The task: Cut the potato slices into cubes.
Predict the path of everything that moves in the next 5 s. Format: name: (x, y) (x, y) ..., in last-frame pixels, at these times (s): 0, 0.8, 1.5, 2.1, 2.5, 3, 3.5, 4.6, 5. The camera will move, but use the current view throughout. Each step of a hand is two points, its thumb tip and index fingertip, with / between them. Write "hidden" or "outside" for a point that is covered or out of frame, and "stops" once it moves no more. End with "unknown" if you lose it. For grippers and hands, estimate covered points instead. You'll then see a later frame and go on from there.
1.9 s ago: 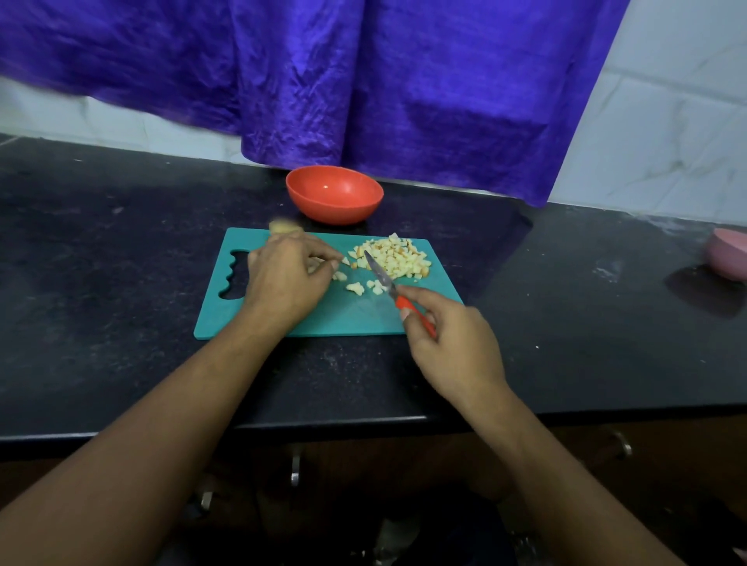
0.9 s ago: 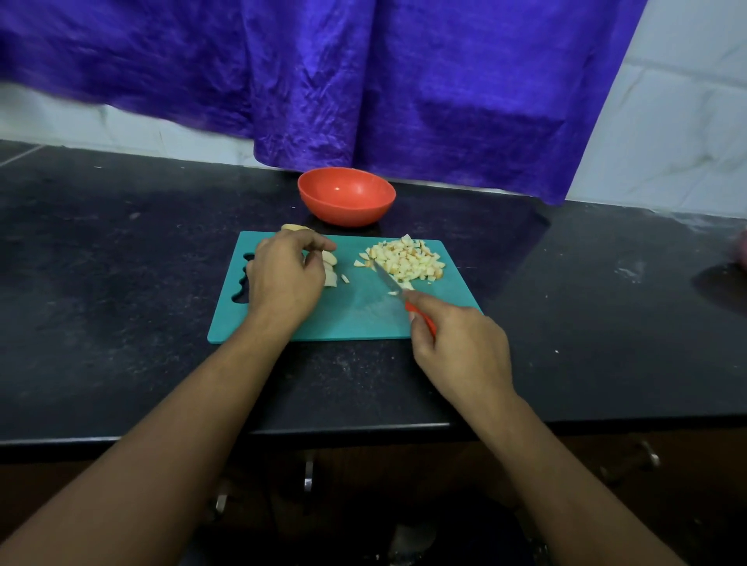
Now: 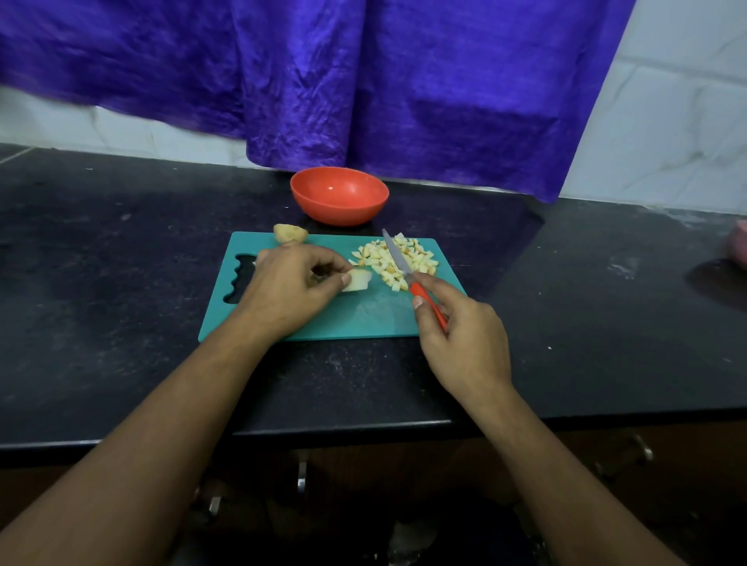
knife with orange handle: (412, 281) (395, 301) (396, 310) (373, 308) (372, 309) (369, 318) (405, 316) (406, 302) (401, 305)
pale potato slice: (356, 280) (367, 295) (367, 294) (365, 298) (364, 297) (365, 295) (365, 296) (372, 294) (371, 292)
left hand: (349, 273)/(353, 268) (362, 292)/(357, 290) (358, 287)/(351, 292) (355, 293)/(353, 299) (356, 294)/(352, 300) (355, 297)/(352, 303) (355, 296)/(351, 295) (366, 289)/(366, 285) (364, 283)/(357, 270)
right hand: (419, 295)/(416, 268) (405, 309)/(395, 277) (408, 313)/(392, 285) (384, 320)/(372, 289) (381, 319)/(369, 286) (375, 326)/(362, 290) (410, 317)/(399, 291) (414, 305)/(402, 280) (409, 307)/(397, 282)

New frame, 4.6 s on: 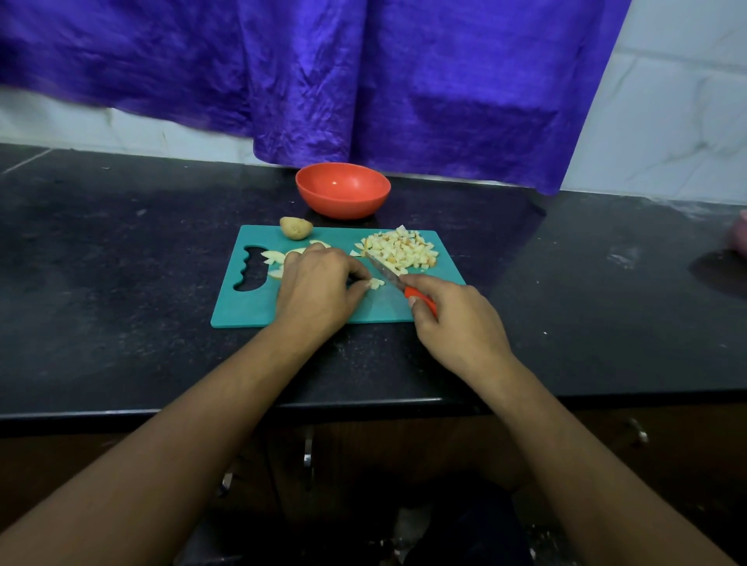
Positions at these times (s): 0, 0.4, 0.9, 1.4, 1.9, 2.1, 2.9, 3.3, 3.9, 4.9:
knife with orange handle: (405, 288) (400, 291) (400, 283) (398, 281) (384, 300) (376, 287) (378, 296) (387, 300) (395, 281) (399, 288)
small potato slice with skin: hidden hidden hidden hidden hidden hidden hidden hidden (325, 253) (330, 269)
left hand: (367, 277)/(368, 273) (365, 271)/(359, 259) (360, 279)/(357, 265) (364, 279)/(362, 270) (372, 280)/(365, 277) (372, 277)/(365, 277) (356, 281)/(361, 282) (356, 276)/(359, 275) (314, 244)/(325, 234) (321, 247)/(326, 243)
right hand: (412, 291)/(401, 267) (407, 293)/(397, 270) (405, 285)/(396, 260) (404, 285)/(393, 259) (388, 303)/(379, 271) (390, 309)/(379, 274) (382, 300)/(371, 267) (393, 303)/(380, 278) (406, 294)/(396, 268) (406, 291)/(397, 266)

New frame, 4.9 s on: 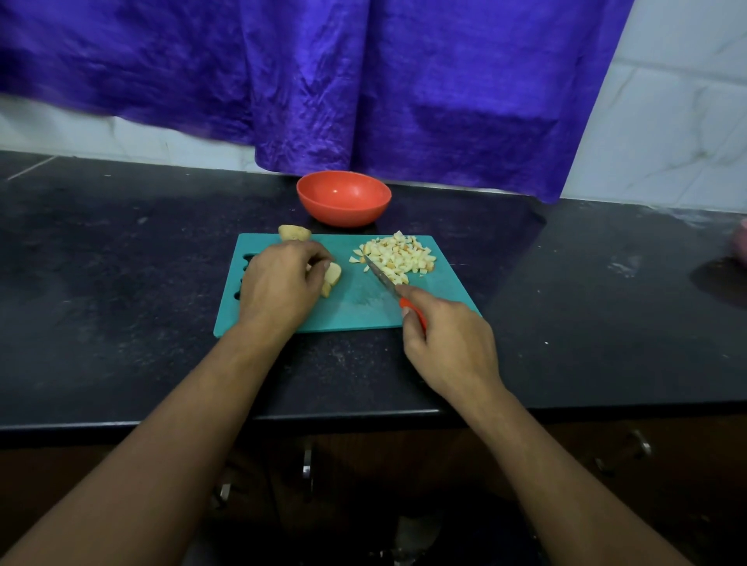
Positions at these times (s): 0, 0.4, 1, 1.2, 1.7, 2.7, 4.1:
knife with orange handle: (399, 298) (400, 298) (400, 297) (401, 298) (382, 294) (363, 295) (380, 298)
small potato slice with skin: (330, 278) (346, 277) (359, 290) (360, 291) (360, 292) (355, 293) (353, 291)
left hand: (322, 256)/(327, 252) (348, 261)/(353, 255) (362, 282)/(360, 279) (363, 280)/(351, 280) (358, 287)/(353, 284) (354, 287)/(352, 283) (350, 285)/(347, 282)
right hand: (407, 301)/(397, 275) (406, 301)/(398, 273) (406, 301)/(399, 274) (407, 301)/(400, 274) (389, 302)/(379, 267) (374, 310)/(364, 275) (385, 304)/(374, 272)

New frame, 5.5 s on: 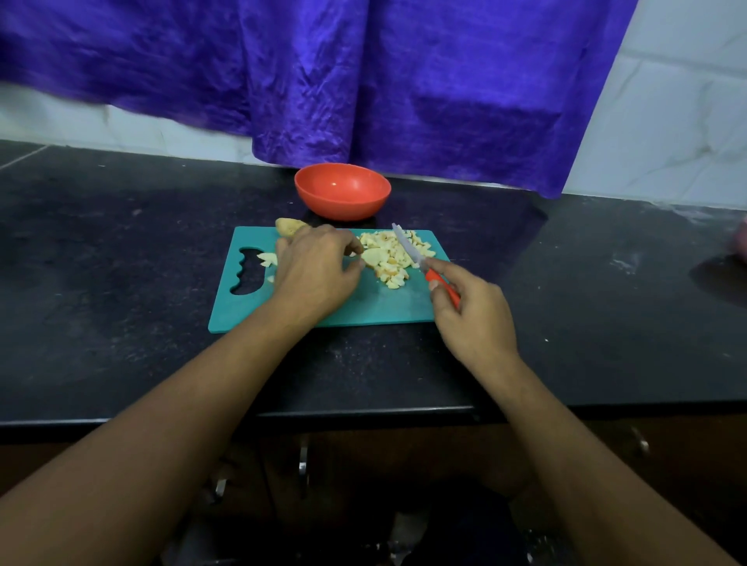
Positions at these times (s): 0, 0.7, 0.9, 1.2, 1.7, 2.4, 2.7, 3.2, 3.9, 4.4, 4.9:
knife with orange handle: (426, 270) (428, 271) (428, 272) (431, 271) (425, 274) (391, 292) (388, 289) (370, 279) (366, 286) (355, 282) (357, 289)
half-round potato slice: (371, 257) (376, 251) (377, 250) (378, 248) (364, 277) (361, 280) (363, 279) (358, 277) stops
left hand: (361, 255)/(358, 245) (376, 261)/(364, 246) (379, 265)/(365, 252) (376, 253)/(369, 249) (352, 270)/(351, 259) (349, 275)/(343, 271) (350, 273)/(344, 273) (349, 272)/(342, 271) (348, 272)/(340, 273) stops
right hand: (436, 280)/(425, 256) (437, 282)/(429, 257) (437, 281)/(430, 257) (440, 279)/(433, 256) (432, 282)/(424, 259) (399, 297)/(391, 268) (395, 293)/(388, 263) (381, 305)/(374, 265) (375, 302)/(367, 268) (365, 298)/(356, 268) (361, 297)/(350, 268)

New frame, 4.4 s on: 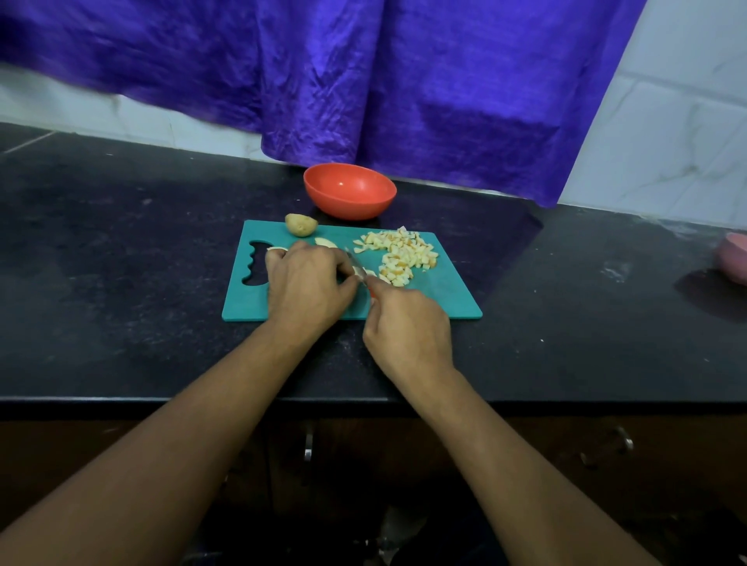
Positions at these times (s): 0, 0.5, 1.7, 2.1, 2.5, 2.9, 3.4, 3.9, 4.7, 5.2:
knife with orange handle: (364, 278) (365, 284) (359, 289) (395, 281) (400, 288) (399, 290) (386, 273) (399, 288) (398, 287) (382, 280)
left hand: (356, 267)/(349, 269) (353, 269)/(347, 272) (348, 273)/(348, 281) (346, 269)/(346, 274) (349, 271)/(349, 267) (349, 271)/(350, 268) (345, 273)/(351, 257) stops
right hand: (373, 293)/(365, 264) (370, 292)/(359, 264) (364, 296)/(356, 267) (402, 292)/(394, 261) (409, 296)/(400, 268) (407, 292)/(393, 270) (396, 279)/(379, 258) (411, 290)/(397, 268) (408, 288)/(394, 266) (387, 282)/(374, 261)

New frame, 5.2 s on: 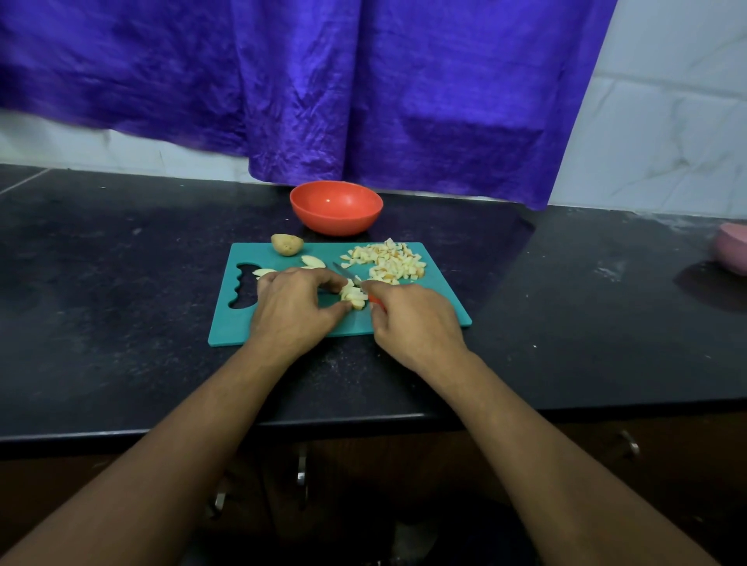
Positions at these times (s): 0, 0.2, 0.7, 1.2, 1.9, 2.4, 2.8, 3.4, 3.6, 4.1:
knife with orange handle: (368, 295) (384, 292) (371, 298) (364, 296) (378, 312) (357, 303) (349, 298) (365, 299) (359, 303) (357, 302)
left hand: (350, 295)/(342, 273) (356, 295)/(343, 271) (357, 295)/(345, 277) (355, 293)/(344, 277) (355, 294)/(344, 281) (351, 296)/(343, 279) (347, 296)/(339, 278) (346, 296)/(336, 277) (344, 295)/(338, 284) (344, 294)/(341, 290)
right hand: (372, 297)/(360, 276) (390, 295)/(380, 271) (379, 301)/(365, 279) (372, 311)/(366, 275) (386, 315)/(371, 284) (360, 311)/(354, 276) (361, 316)/(348, 280) (374, 310)/(363, 276) (365, 314)/(355, 278) (361, 315)/(352, 276)

